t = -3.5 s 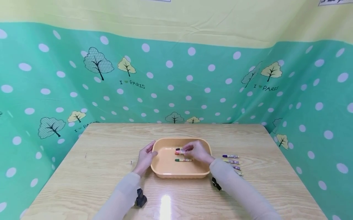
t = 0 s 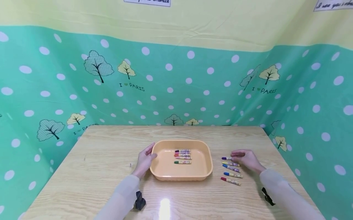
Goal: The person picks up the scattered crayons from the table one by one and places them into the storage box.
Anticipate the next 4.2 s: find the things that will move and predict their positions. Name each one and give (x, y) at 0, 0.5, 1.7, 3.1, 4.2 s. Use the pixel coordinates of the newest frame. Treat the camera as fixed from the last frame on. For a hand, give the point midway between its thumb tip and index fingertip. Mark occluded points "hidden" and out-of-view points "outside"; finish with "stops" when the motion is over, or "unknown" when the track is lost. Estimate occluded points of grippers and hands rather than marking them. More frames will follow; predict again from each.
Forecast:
purple crayon: (230, 159) (229, 158) (221, 143) (182, 152) (183, 159)
right hand: (231, 157) (230, 158) (223, 144) (183, 153) (182, 158)

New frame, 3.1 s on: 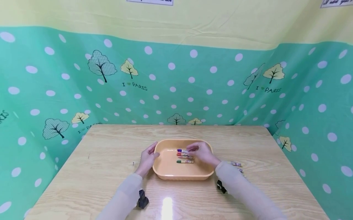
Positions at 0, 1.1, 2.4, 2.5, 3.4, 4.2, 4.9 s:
purple crayon: (185, 152) (185, 159) stops
yellow crayon: (234, 163) (234, 163) (234, 163) (234, 163) (234, 163) (233, 163) (229, 151)
right hand: (185, 152) (184, 157) (205, 148) (211, 149) (232, 161) (233, 164) (231, 152)

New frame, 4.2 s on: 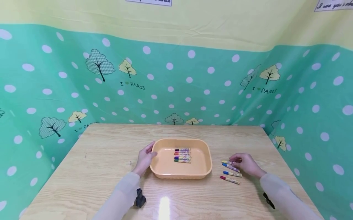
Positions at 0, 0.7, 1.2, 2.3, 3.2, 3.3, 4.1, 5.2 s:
yellow crayon: (229, 163) (226, 150) (205, 144) (182, 161) (183, 171) hidden hidden hidden
right hand: (230, 163) (228, 152) (206, 147) (181, 162) (182, 161) (181, 160) (196, 149) (227, 167)

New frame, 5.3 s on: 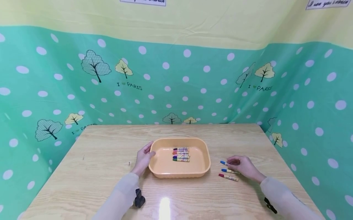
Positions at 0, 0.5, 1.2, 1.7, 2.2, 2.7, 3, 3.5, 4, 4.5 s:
light blue crayon: (228, 164) (228, 165) (227, 157) (217, 150) (199, 151) (189, 154) (185, 155) (183, 159) (183, 161) (182, 171)
right hand: (226, 165) (226, 165) (225, 157) (215, 151) (197, 152) (186, 155) (181, 157) (179, 161) stops

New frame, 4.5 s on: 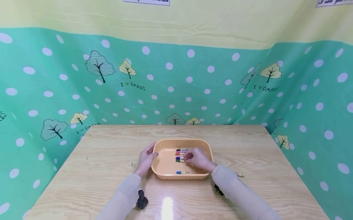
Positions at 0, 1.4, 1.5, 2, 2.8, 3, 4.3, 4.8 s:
blue crayon: (240, 175) (240, 175) (240, 175) (234, 173) (230, 159) (224, 152) (185, 160) (185, 162)
right hand: (182, 162) (229, 168) (230, 170) (232, 174) (230, 160) (224, 154) (182, 161) (182, 162)

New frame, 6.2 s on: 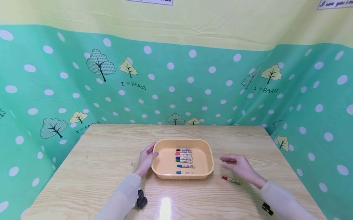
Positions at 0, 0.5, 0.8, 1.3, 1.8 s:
red crayon: (232, 180) (231, 182) (231, 180) (219, 156) (188, 160)
right hand: (220, 163) (228, 182) (228, 180) (216, 157) (185, 161)

